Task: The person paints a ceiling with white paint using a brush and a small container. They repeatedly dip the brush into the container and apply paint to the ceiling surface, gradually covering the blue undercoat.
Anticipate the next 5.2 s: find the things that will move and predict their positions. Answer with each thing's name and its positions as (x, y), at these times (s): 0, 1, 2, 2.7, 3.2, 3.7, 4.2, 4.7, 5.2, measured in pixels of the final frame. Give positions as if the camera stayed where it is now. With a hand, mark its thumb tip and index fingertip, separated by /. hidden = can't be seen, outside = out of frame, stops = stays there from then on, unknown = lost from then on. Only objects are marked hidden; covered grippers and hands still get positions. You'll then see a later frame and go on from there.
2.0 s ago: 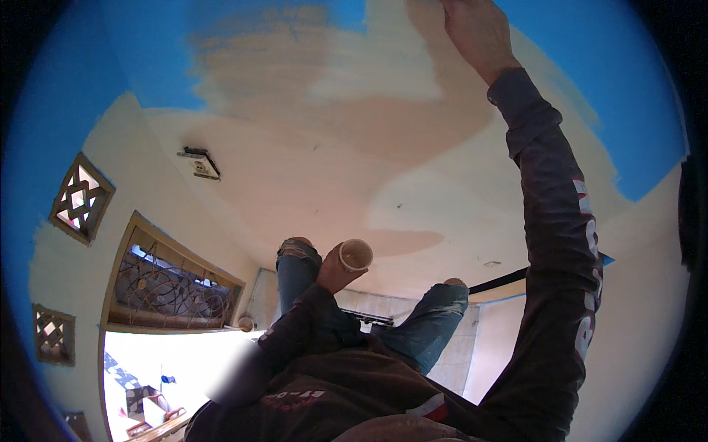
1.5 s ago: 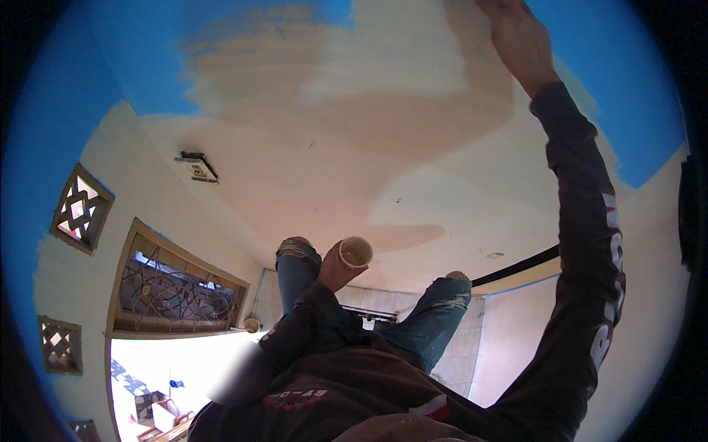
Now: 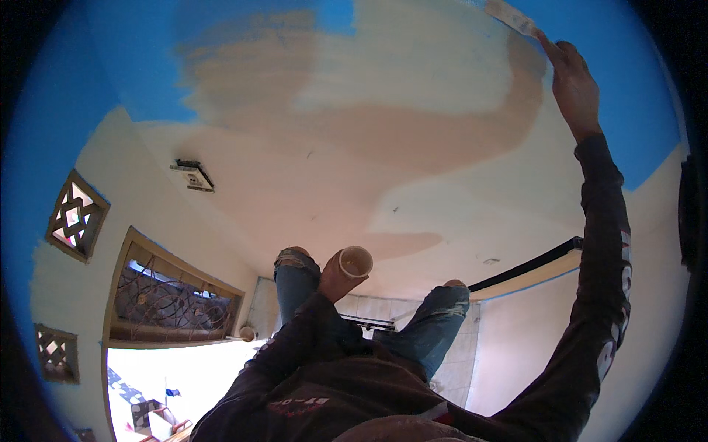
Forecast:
paintbrush with orange-tipped handle: (520, 21) hidden (499, 21) (529, 29) (555, 53) (573, 74) (582, 87) (590, 99) (596, 109)
right hand: (559, 61)/(539, 32) (492, 25)/outside (531, 50)/(513, 18) (549, 60)/(535, 26) outside (594, 104)/(583, 76) (536, 57)/(521, 24) (576, 93)/(571, 72) (602, 145)/(605, 126)

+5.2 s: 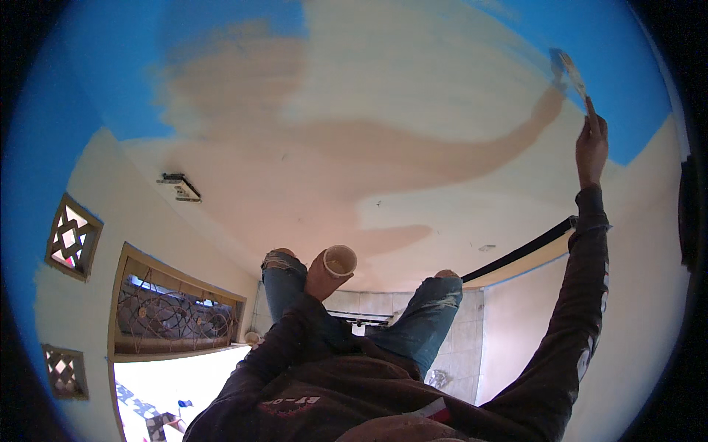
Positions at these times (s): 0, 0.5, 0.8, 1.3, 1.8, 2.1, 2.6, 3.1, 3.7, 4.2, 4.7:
paintbrush with orange-tipped handle: (575, 78) hidden hidden hidden (548, 24) (580, 63) (558, 57) (562, 65) (567, 74) (587, 89) (516, 46)
right hand: (586, 115)/(587, 96) outside outside outside (566, 44)/(564, 40) (594, 85)/(593, 81) (563, 69)/(566, 70) (502, 24)/(502, 26) (583, 85)/(580, 87) (591, 104)/(591, 106) (526, 51)/(526, 64)

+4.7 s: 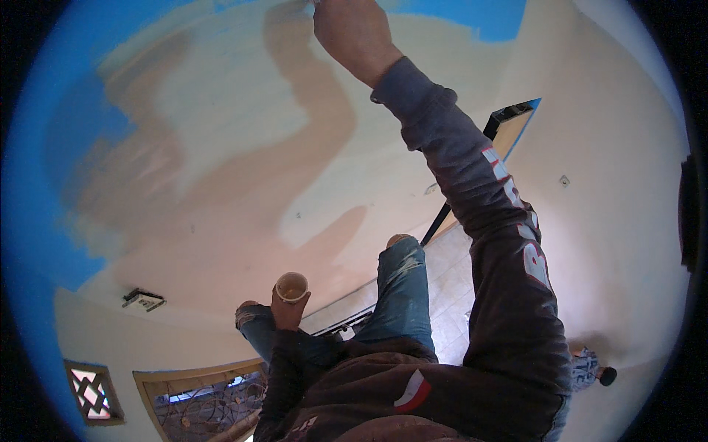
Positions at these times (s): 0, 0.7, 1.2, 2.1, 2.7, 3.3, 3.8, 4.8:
small plastic paint cup: (291, 287) (294, 288) (294, 287) (299, 288) (306, 289) stops
paintbrush with orange-tipped handle: (312, 6) outside outside (319, 250) (306, 276) (305, 284) (305, 285) (315, 275)
left hand: (309, 294)/(286, 281) (311, 295)/(287, 283) (312, 294)/(288, 281) (316, 295)/(290, 278) (322, 297)/(299, 276) (322, 295)/(299, 276) (325, 300)/(298, 277) (321, 293)/(301, 276)
right hand: (323, 4)/(332, 15) outside (447, 3)/(451, 4) (336, 243)/(338, 240) (308, 274)/(309, 269) (308, 283)/(308, 280) (310, 285)/(306, 281) (321, 264)/(323, 266)

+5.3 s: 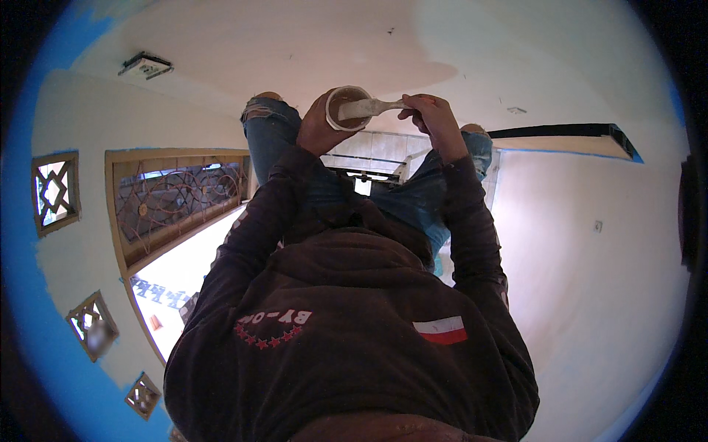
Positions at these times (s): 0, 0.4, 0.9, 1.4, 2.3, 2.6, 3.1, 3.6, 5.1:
small plastic paint cup: (348, 108) (354, 112) (352, 109) (352, 108) (352, 107) (354, 113) (351, 114) (351, 109) (341, 65)
paintbrush with orange-tipped handle: (374, 107) (379, 117) (379, 116) (376, 112) (374, 111) (365, 114) (356, 117) (366, 112) (385, 70)
left hand: (364, 127)/(354, 94) (362, 127)/(356, 99) (361, 125)/(351, 96) (361, 125)/(350, 94) (364, 125)/(350, 92) (363, 127)/(355, 99) (362, 128)/(354, 99) (364, 128)/(351, 93) (360, 88)/(340, 50)
right hand: (406, 97)/(402, 106) (410, 113)/(407, 115) (400, 124)/(405, 117) (404, 121)/(404, 126) (393, 116)/(397, 115) (373, 117)/(377, 111) (359, 120)/(372, 116) (378, 109)/(384, 109) (411, 79)/(416, 87)

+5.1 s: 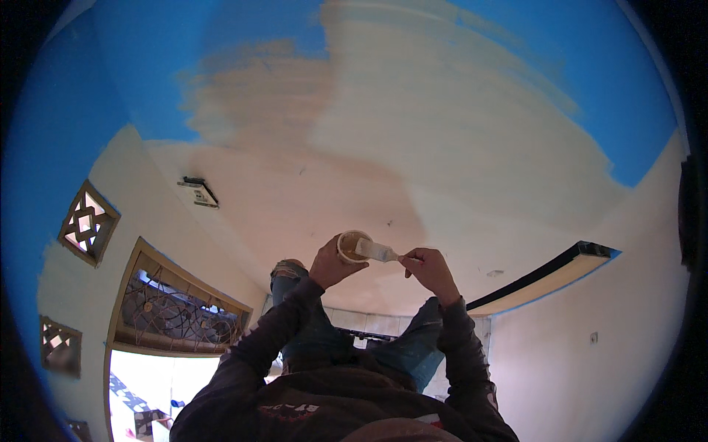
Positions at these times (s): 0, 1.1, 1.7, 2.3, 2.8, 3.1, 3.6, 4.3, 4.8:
small plastic paint cup: (354, 248) (366, 227) (367, 227) (372, 201) (372, 199) (364, 146) (348, 67) (354, 152) (363, 229)
paintbrush with orange-tipped handle: (384, 253) (395, 234) (397, 234) (403, 207) (405, 206) (408, 149) (403, 35) outside (523, 26)
left hand: (366, 265)/(354, 236) (381, 247)/(367, 216) (381, 244)/(367, 214) (388, 223)/(371, 191) (386, 218)/(369, 187) (384, 168)/(364, 142) (370, 80)/(351, 65) (374, 168)/(357, 145) (376, 249)/(359, 218)
right hand: (401, 259)/(404, 265) (415, 243)/(417, 248) (416, 243)/(417, 246) (426, 219)/(427, 222) (426, 214)/(427, 220) (434, 160)/(432, 173) (430, 48)/(429, 65) outside (539, 38)/(544, 45)

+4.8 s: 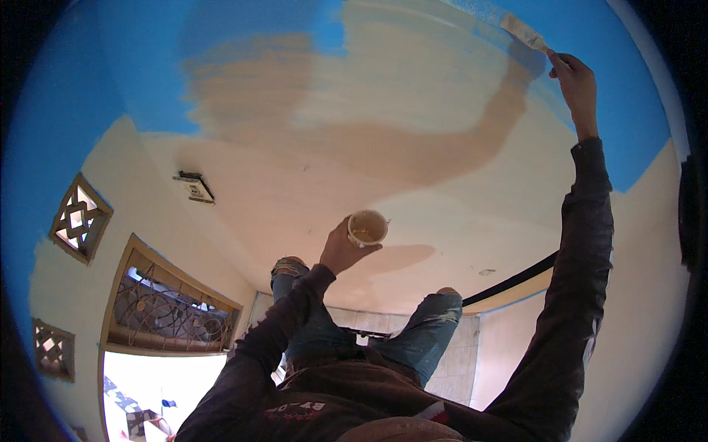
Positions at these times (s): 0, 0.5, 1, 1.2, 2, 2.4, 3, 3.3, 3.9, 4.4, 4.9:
small plastic paint cup: (367, 228) (362, 276) (366, 279) (372, 279) (358, 276) (364, 279) stops
paintbrush with orange-tipped handle: (532, 39) (508, 25) (480, 12) (552, 52) (535, 34) (525, 25) (493, 20) (423, 1) (578, 90) hidden hidden
left hand: (380, 247)/(363, 216) (375, 290)/(364, 263) (372, 295)/(361, 265) (374, 296)/(365, 267) (370, 292)/(357, 263) (372, 295)/(361, 266) stops
right hand: (547, 51)/(549, 57) outside (491, 17)/(495, 19) (559, 62)/(561, 63) outside (516, 21)/(521, 27) (507, 29)/(508, 32) (438, 1)/(444, 1) (589, 106)/(591, 109) outside (492, 22)/(497, 30)

